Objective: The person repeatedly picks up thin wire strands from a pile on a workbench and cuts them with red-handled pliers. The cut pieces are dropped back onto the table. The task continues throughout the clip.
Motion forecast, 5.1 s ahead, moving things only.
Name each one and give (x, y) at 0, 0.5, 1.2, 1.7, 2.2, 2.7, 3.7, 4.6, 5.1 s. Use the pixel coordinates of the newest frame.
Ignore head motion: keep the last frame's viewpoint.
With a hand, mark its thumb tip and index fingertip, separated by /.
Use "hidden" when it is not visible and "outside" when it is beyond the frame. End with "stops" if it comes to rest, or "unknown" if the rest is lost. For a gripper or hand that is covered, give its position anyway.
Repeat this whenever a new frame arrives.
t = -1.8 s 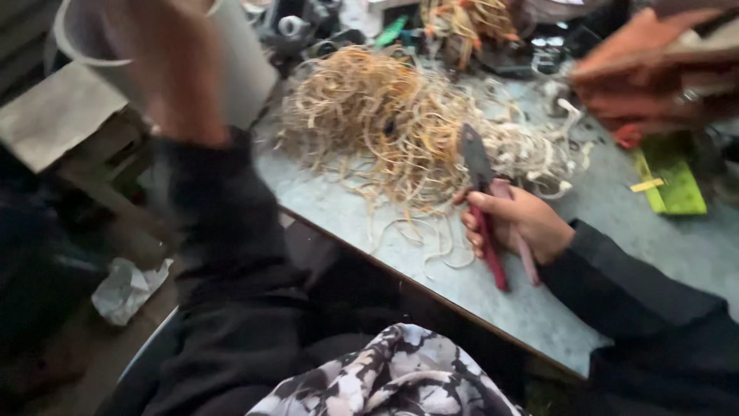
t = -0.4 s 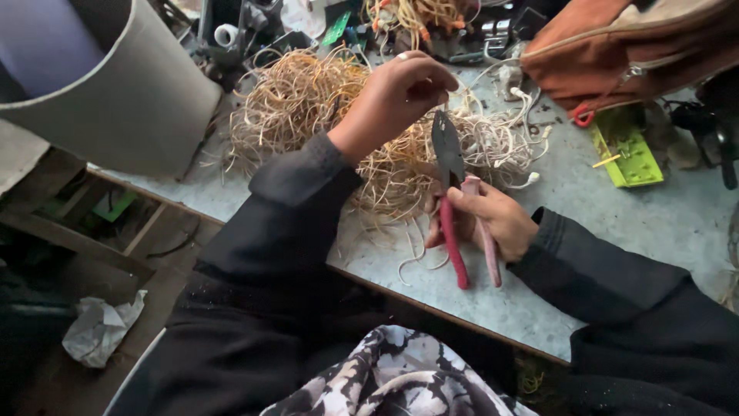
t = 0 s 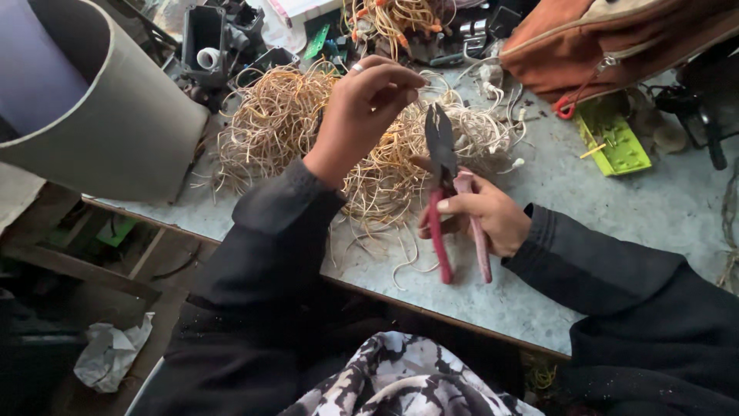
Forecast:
red-handled pliers: (448, 185) (442, 190) (431, 220) (447, 191) (452, 188) (461, 191) (433, 226) (436, 202) (444, 198)
left hand: (415, 95)/(421, 82) (427, 120)/(437, 108) (403, 94)/(412, 79) (424, 111)/(431, 97) (435, 134)/(444, 125) (440, 148)/(450, 136) (430, 155)/(434, 148) (414, 115)/(421, 103) (420, 117)/(420, 105)
right hand: (448, 208)/(421, 170) (445, 213)/(415, 168) (438, 242)/(412, 214) (449, 211)/(427, 178) (454, 201)/(429, 164) (439, 195)/(426, 187) (425, 236)/(423, 240) (434, 209)/(414, 198) (438, 194)/(422, 188)

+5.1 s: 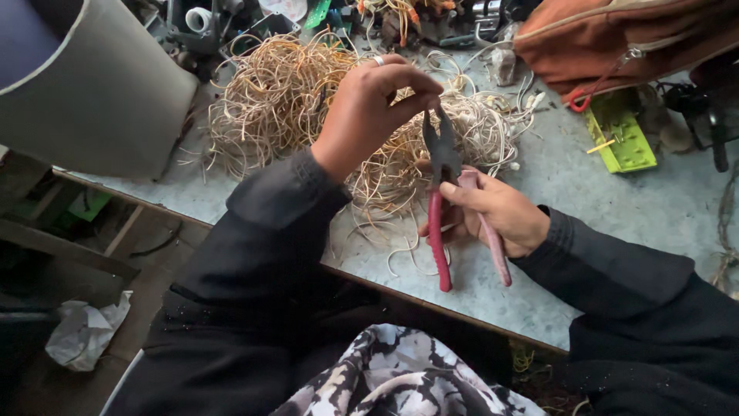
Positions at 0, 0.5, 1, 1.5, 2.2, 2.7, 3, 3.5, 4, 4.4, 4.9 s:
red-handled pliers: (451, 188) (455, 186) (457, 186) (450, 187) (444, 185) (455, 182) (461, 181) (473, 174) (468, 176) (458, 186) (435, 201)
left hand: (436, 101)/(437, 88) (447, 134)/(455, 124) (447, 138)/(454, 128) (287, 40)/(280, 33) (353, 191)/(341, 128) (368, 151)/(378, 124) (450, 126)/(453, 92) (425, 158)/(436, 145) (425, 116)/(430, 105) (428, 98)/(428, 85) (427, 92)/(435, 78)
right hand: (447, 185)/(428, 176) (452, 182)/(429, 167) (445, 178)/(427, 190) (434, 188)/(418, 194) (434, 181)/(415, 189) (447, 175)/(427, 179) (462, 172)/(436, 176) (468, 181)/(455, 166) (466, 198)/(452, 173) (452, 213)/(437, 182) (431, 229)/(433, 202)

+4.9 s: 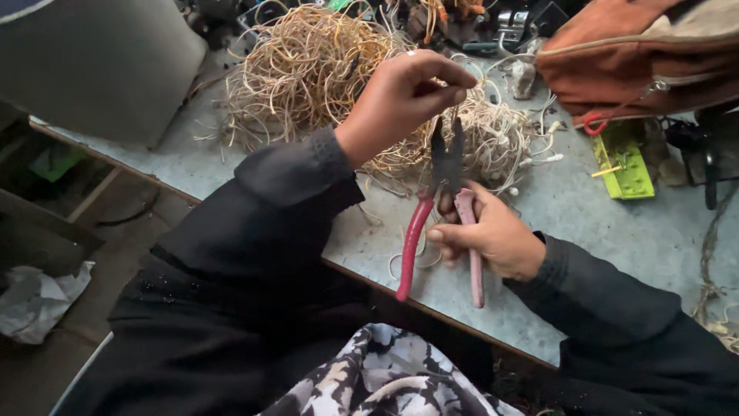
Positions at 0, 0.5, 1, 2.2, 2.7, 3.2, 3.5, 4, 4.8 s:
red-handled pliers: (446, 202) (465, 194) (476, 187) (463, 195) (463, 191) (484, 188) (523, 169) (532, 165) (527, 164)
left hand: (460, 92)/(470, 79) (476, 123)/(486, 114) (475, 131)/(480, 124) outside (315, 33)/(334, 9) (495, 131)/(498, 110) (495, 142)/(508, 133) (496, 164)/(513, 165) (472, 177)/(500, 165)
right hand: (439, 230)/(443, 203) (463, 203)/(451, 167) (477, 184)/(463, 167) (448, 198)/(440, 200) (448, 201)/(438, 196) (472, 188)/(454, 186) (514, 173)/(495, 166) (520, 160)/(509, 152) (508, 163)/(497, 156)

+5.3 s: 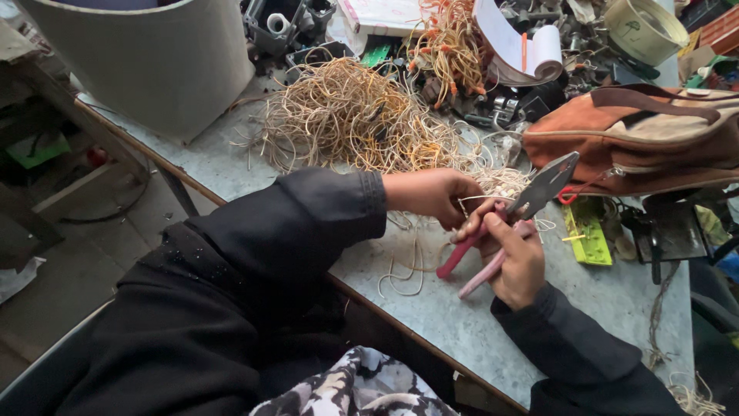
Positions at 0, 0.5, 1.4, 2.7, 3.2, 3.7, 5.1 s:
red-handled pliers: (513, 218) (505, 223) (495, 215) (479, 220) (472, 232) (472, 228) (467, 225)
thin white wire strand: (471, 199) (464, 217) hidden (462, 202) (447, 229) (441, 230) hidden
left hand: (464, 223)/(486, 212) (457, 143)/(481, 131) (484, 204)/(500, 188) (477, 152)/(483, 145) (470, 148)/(478, 137) (471, 191)/(484, 178) (483, 167)/(493, 159)
right hand: (493, 216)/(483, 211) (483, 227)/(477, 217) (472, 227)/(472, 230) (460, 234)/(463, 214) (455, 244)/(453, 223) (456, 244)/(452, 213) (471, 233)/(447, 219)

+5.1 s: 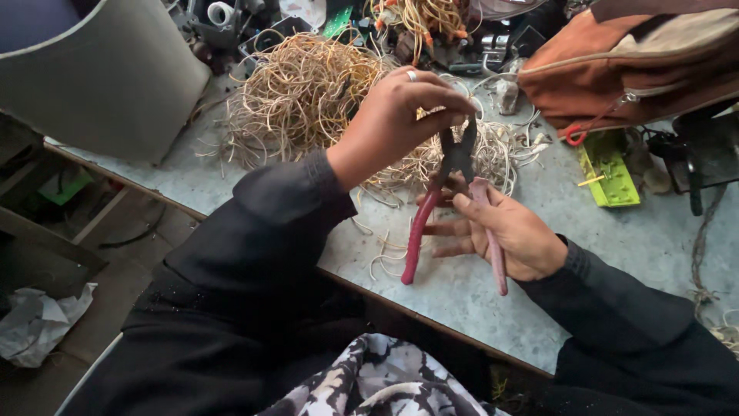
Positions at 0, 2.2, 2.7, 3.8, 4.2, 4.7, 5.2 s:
red-handled pliers: (458, 187) (454, 194) (446, 201) (444, 214) (444, 214) (441, 215) (450, 208)
left hand: (461, 118)/(471, 106) outside (462, 107)/(480, 98) (458, 152)/(465, 139) (457, 146)/(463, 138) (455, 147)/(460, 139) (461, 66)/(455, 61)
right hand: (463, 196)/(437, 183) (447, 193)/(428, 198) (441, 207)/(428, 208) (437, 223)/(424, 221) (436, 225)/(421, 223) (436, 227)/(420, 223) (443, 214)/(421, 209)

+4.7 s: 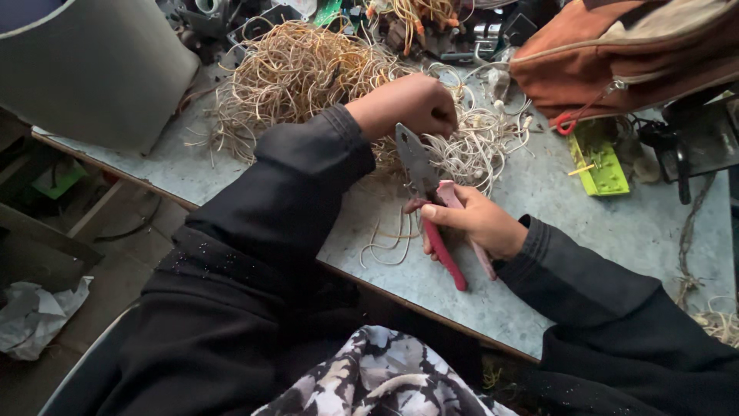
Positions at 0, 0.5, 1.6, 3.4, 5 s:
red-handled pliers: (434, 200) (443, 192) (456, 175) (446, 174) (454, 187)
left hand: (448, 132)/(454, 124) (454, 47)/(448, 42) (457, 113)/(470, 102) (309, 4)/outside unknown
right hand: (429, 211)/(413, 208) (435, 199)/(414, 194) (457, 175)/(429, 157) (440, 164)/(422, 179) (450, 172)/(432, 182)

